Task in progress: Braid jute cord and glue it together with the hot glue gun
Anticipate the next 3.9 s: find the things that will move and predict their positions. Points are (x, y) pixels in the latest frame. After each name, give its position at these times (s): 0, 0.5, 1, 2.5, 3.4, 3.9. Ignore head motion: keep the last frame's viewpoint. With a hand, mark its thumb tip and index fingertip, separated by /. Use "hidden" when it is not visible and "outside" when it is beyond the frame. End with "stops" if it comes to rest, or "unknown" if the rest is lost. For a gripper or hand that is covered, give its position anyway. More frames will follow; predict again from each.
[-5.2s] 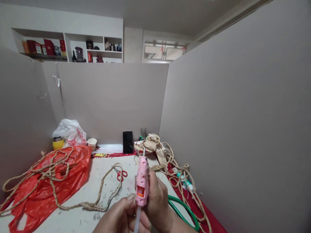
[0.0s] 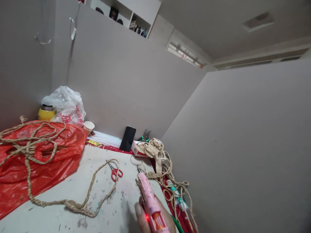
pink hot glue gun: hidden hidden (152, 221) (149, 222) (136, 231) (141, 230)

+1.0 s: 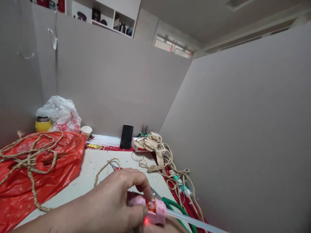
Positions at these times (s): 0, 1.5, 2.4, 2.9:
pink hot glue gun: (150, 210) (147, 211) (138, 222) (143, 221)
left hand: (140, 207)/(153, 207) (136, 200)/(144, 197) (147, 223)/(152, 210) (145, 217)/(151, 210)
right hand: (132, 217)/(131, 217) outside outside outside

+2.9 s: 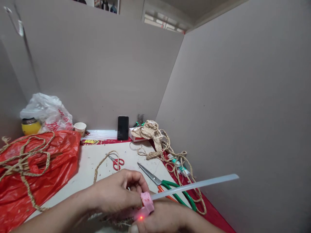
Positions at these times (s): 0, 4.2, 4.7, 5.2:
pink hot glue gun: (142, 208) (151, 222) (152, 228) (161, 226)
braided jute cord: (30, 194) outside hidden hidden
left hand: (143, 206)/(149, 198) outside outside/(109, 227) outside/(102, 231)
right hand: outside outside/(131, 226) (127, 231)/(130, 226) (133, 228)/(135, 213)

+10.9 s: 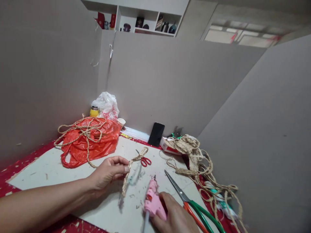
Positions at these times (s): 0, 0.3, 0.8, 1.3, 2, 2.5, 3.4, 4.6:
pink hot glue gun: (153, 201) (146, 198) stops
braided jute cord: (129, 168) (125, 162) (124, 154) (121, 151) (120, 156) (120, 158) (126, 165) (129, 170)
left hand: (131, 169)/(128, 165) (129, 166)/(126, 160) (120, 157)/(121, 155) (121, 151)/(119, 149) (122, 153)/(119, 147) (123, 152)/(120, 148) (125, 161)/(127, 157) (131, 177)/(133, 171)
right hand: (155, 209)/(155, 203) (162, 195)/(160, 186) (138, 159)/(133, 158) (126, 161)/(123, 152) (123, 161)/(120, 154) (120, 167)/(120, 153) (129, 176)/(126, 160) (130, 180)/(129, 182)

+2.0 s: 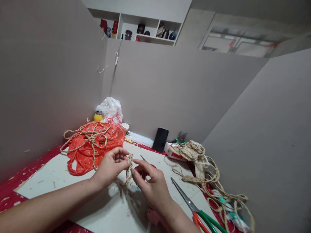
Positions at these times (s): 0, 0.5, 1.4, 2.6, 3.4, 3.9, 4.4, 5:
braided jute cord: (130, 164) (130, 167) (139, 175) (142, 181) (140, 178) stops
left hand: (133, 162)/(128, 156) (133, 161)/(129, 157) (139, 172)/(139, 168) (146, 189)/(146, 182) (143, 186)/(142, 179) (142, 182)/(142, 177) (142, 180)/(141, 174) (142, 182)/(142, 174)
right hand: (134, 171)/(131, 163) (131, 176)/(130, 161) (142, 188)/(138, 171) (144, 192)/(142, 193) (148, 193)/(143, 187) (152, 195)/(144, 191) (149, 195)/(142, 191) (146, 191)/(141, 192)

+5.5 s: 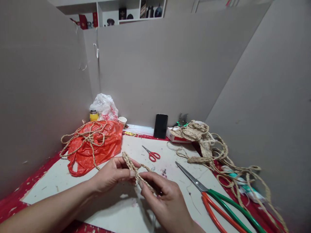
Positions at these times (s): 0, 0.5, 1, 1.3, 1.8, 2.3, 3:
braided jute cord: (133, 170) (134, 169) (135, 172) (140, 189) (143, 190) (146, 186) (147, 185)
left hand: (138, 176)/(138, 167) (134, 167)/(135, 162) (137, 174)/(140, 172) (143, 202)/(150, 200) (144, 204)/(147, 205) (149, 194)/(154, 204) (147, 190)/(154, 207)
right hand: (142, 183)/(136, 180) (146, 181)/(138, 174) (150, 173)/(145, 173) (142, 181)/(138, 175) (145, 191)/(141, 183) (145, 192)/(143, 183) (146, 188)/(144, 184)

